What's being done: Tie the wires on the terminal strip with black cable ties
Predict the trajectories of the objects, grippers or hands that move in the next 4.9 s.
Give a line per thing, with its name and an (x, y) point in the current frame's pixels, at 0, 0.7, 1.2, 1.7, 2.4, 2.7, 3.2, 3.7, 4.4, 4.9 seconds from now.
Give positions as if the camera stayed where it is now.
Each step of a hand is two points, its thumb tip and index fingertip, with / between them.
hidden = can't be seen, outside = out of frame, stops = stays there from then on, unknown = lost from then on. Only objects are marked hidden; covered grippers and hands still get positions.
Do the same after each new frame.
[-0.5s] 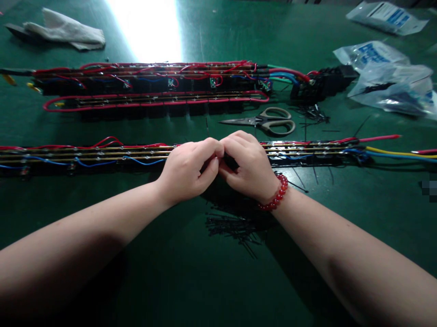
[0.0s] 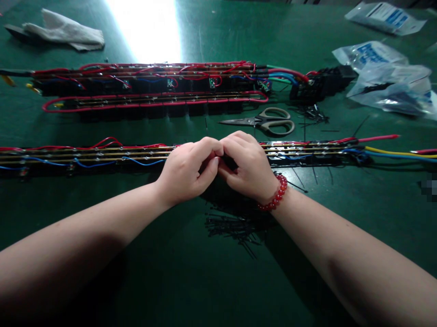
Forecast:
black cable tie: hidden hidden hidden hidden (215, 151) (216, 151) (217, 150) (219, 148) (228, 140) (222, 146)
left hand: (215, 158)/(221, 157) (214, 158)/(220, 157) (213, 158)/(220, 158) (211, 156)/(219, 155) (210, 152)/(215, 149) (211, 154)/(215, 145) (209, 156)/(217, 146) (212, 155)/(218, 145) (203, 157)/(218, 142) (202, 161)/(223, 150)
right hand: (215, 159)/(216, 160) (216, 159)/(216, 159) (216, 159)/(216, 159) (216, 158)/(215, 158) (215, 158)/(213, 157) (221, 155)/(214, 154) (220, 149)/(216, 153) (224, 146)/(221, 147) (245, 129)/(244, 132) (222, 146)/(219, 149)

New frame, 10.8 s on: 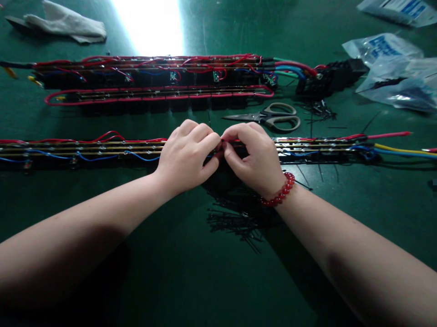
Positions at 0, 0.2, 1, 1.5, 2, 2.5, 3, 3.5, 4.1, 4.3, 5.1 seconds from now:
left hand: (214, 151)/(214, 149) (214, 151)/(214, 149) (214, 150)/(214, 148) (215, 150)/(214, 148) (215, 151)/(214, 149) (215, 151)/(214, 149) (216, 148)/(215, 148) (219, 145)/(215, 148) stops

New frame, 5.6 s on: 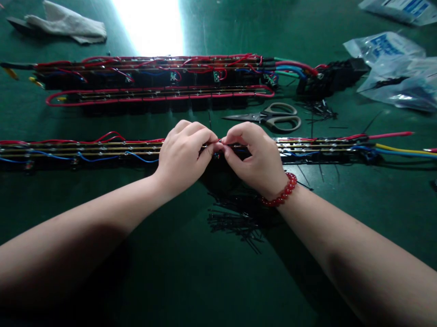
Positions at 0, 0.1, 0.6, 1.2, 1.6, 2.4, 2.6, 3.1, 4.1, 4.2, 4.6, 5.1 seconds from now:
right hand: (225, 147)/(225, 144) (225, 146)/(225, 145) (225, 148)/(223, 147) (224, 151)/(222, 147) (220, 156)/(221, 147) (223, 153)/(219, 146) stops

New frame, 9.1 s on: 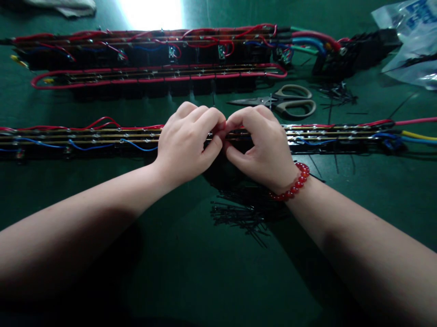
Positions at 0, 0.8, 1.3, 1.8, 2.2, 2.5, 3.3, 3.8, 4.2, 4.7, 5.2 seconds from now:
black cable tie: (225, 127) (227, 126) (227, 125) (230, 125) (231, 124) (230, 126) (229, 131) (228, 133) (226, 138) (231, 150) (232, 151)
left hand: (216, 133)/(222, 131) (216, 136)/(223, 129) (219, 140)/(222, 128) (220, 139)/(225, 128) (221, 139)/(225, 128) (221, 139)/(221, 140) (224, 137)/(220, 143) (224, 135)/(220, 143) (227, 138)/(218, 148) (231, 152)/(217, 163) (232, 152)/(219, 163)
right hand: (229, 141)/(225, 134) (229, 134)/(224, 123) (234, 128)/(225, 127) (235, 129)/(226, 124) (233, 128)/(226, 128) (237, 124)/(230, 128) (234, 127)/(229, 132) (234, 133)/(226, 129) (226, 143)/(223, 142) stops

